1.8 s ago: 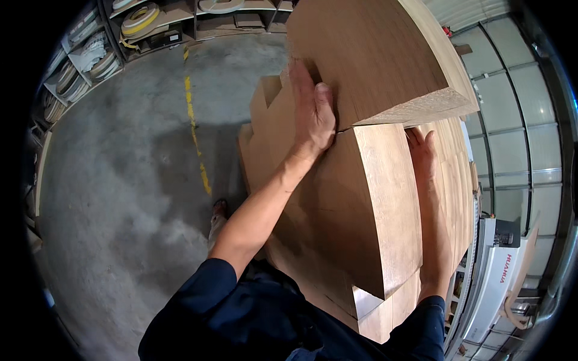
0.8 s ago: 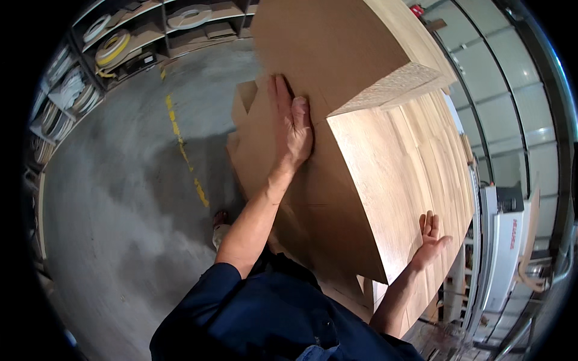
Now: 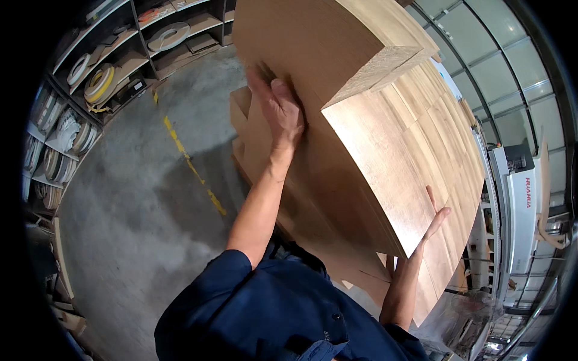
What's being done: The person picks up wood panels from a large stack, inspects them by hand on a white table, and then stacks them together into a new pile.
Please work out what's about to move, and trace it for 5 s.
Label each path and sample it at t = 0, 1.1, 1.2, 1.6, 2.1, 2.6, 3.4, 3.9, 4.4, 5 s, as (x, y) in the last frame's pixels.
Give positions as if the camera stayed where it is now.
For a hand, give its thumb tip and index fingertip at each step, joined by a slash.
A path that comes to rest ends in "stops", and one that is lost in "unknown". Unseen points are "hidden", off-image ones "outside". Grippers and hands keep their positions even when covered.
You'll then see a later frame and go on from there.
stack of wood panels: (370, 171) (369, 174) (369, 176) (391, 196) (390, 197) (384, 189) (386, 187) (473, 268) hidden hidden
left hand: (274, 80)/(246, 69) (372, 243)/(344, 198) (379, 246)/(355, 204) (392, 231)/(377, 208) (390, 222)/(362, 198) (369, 213)/(351, 198) (360, 213)/(352, 198) (485, 272)/(499, 269) (491, 283)/(492, 279) (495, 251)/(496, 249)
right hand: (450, 210)/(425, 190) (434, 201)/(419, 184) (429, 202)/(417, 184) (411, 192)/(404, 180) (413, 187)/(401, 180) (406, 189)/(393, 180) (394, 191)/(383, 179) (438, 260)/(430, 251) (479, 249)/(471, 257) (485, 205)/(481, 207)

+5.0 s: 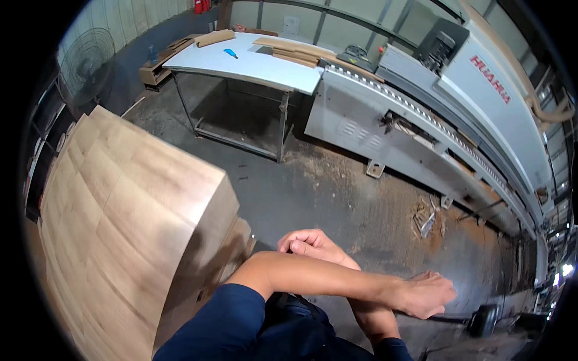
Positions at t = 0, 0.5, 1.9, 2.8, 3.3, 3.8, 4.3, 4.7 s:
stack of wood panels: (296, 55) (296, 55) (294, 53) (285, 57) (280, 53) stops
left hand: (439, 310)/(444, 299) (395, 144)/(399, 136) (280, 52)/(277, 56) (275, 75)/(283, 59) (264, 73)/(275, 58) (272, 71)/(281, 57) (270, 68)/(276, 56) (270, 67)/(276, 56)
right hand: (293, 243)/(284, 254) (305, 129)/(299, 137) (312, 64)/(314, 70) (298, 66)/(311, 68) (286, 61)/(297, 60) (306, 75)/(307, 78) (288, 67)/(292, 64) (311, 77)/(318, 79)

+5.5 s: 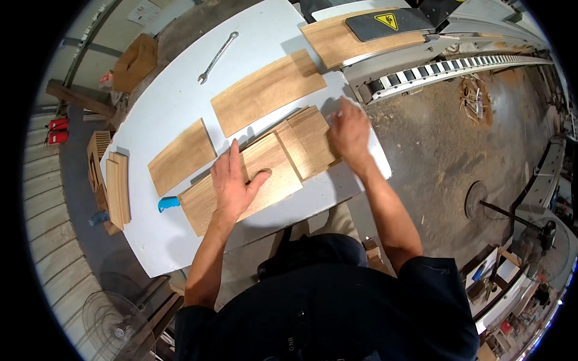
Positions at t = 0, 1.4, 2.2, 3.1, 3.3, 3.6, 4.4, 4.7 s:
stack of wood panels: (260, 170) (255, 176) (258, 174) (264, 169) (264, 169) (267, 168) (259, 183) (261, 181)
left hand: (266, 175)/(231, 143) (203, 211)/(204, 202) (203, 211)/(207, 200) (205, 208)/(207, 196) (205, 207)/(209, 195) (209, 200)/(216, 187) (206, 224)/(209, 208) (208, 225)/(211, 208)
right hand: (338, 115)/(345, 99) (303, 144)/(313, 111) (337, 132)/(339, 122) (329, 106)/(327, 112) (334, 116)/(333, 120) (339, 129)/(332, 128) (324, 157)/(314, 139) (338, 142)/(345, 121)

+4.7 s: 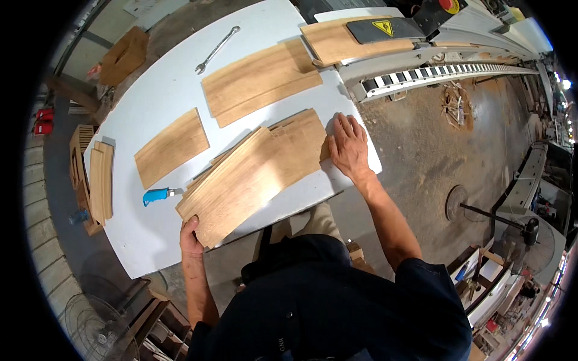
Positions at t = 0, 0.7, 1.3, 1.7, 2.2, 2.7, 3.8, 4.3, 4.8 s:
stack of wood panels: (253, 174) (251, 173) (246, 173) (247, 172) (264, 163) (275, 161) (272, 168) (279, 168) (287, 242)
left hand: (196, 220)/(197, 204) (195, 219)/(197, 202) (188, 208)/(192, 193) (189, 209)/(192, 193) (213, 193)/(214, 178) (232, 178)/(230, 169) (250, 209)/(207, 178) (245, 212)/(208, 175) (292, 293)/(243, 280)
right hand: (331, 138)/(338, 118) (328, 144)/(328, 139) (307, 151)/(315, 121) (306, 145)/(318, 114) (332, 114)/(323, 131) (308, 136)/(315, 133) (329, 180)/(331, 126) (328, 176)/(332, 120) (348, 203)/(330, 180)

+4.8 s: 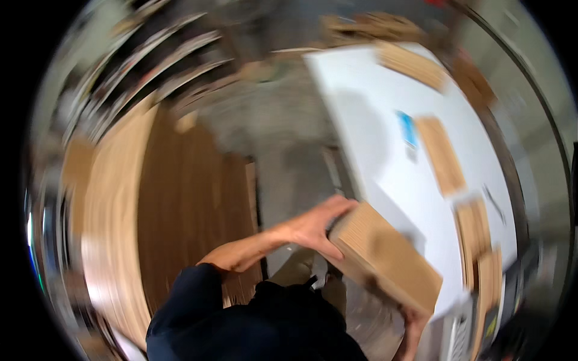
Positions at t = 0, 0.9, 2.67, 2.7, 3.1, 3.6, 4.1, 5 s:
stack of wood panels: (387, 257) outside (91, 239) (91, 239) (90, 234) (87, 233) (87, 219) (89, 201)
left hand: (343, 258)/(362, 208) outside (85, 258)/(92, 253) (85, 257)/(92, 252) (84, 253)/(91, 250) (81, 249)/(91, 246) (81, 232)/(89, 228) (85, 214)/(93, 213)
right hand: (403, 308)/(418, 292) outside/(159, 356) (84, 213)/(91, 204) (84, 212)/(91, 203) (84, 210)/(91, 202) (93, 225)/(96, 223) (90, 207)/(95, 204) (92, 193)/(95, 190)

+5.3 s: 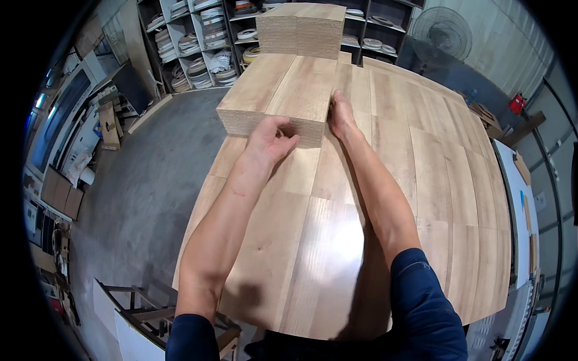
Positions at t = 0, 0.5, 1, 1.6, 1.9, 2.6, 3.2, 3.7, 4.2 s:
stack of wood panels: (256, 93) (256, 93) (253, 97) (271, 99) (274, 94) (272, 99) (271, 104) (275, 106) (280, 110)
stack of wood panels: (305, 97) (318, 98) (322, 100) (348, 108) (342, 105) (339, 119) (344, 136) (341, 131) (341, 130)
left hand: (285, 117)/(286, 123) (235, 127)/(233, 117) (250, 126)/(259, 119) (256, 85)/(277, 91) (259, 78)/(280, 84) (258, 63)/(280, 65) (257, 62)/(276, 62) (259, 56)/(280, 55) (262, 42)/(285, 41)
right hand: (335, 90)/(324, 90) (361, 104)/(345, 109) (363, 100)/(353, 107) (374, 109)/(373, 115) (384, 115)/(378, 119) (363, 83)/(365, 101) (361, 85)/(357, 92) (357, 77)/(356, 81) (371, 64)/(358, 72)

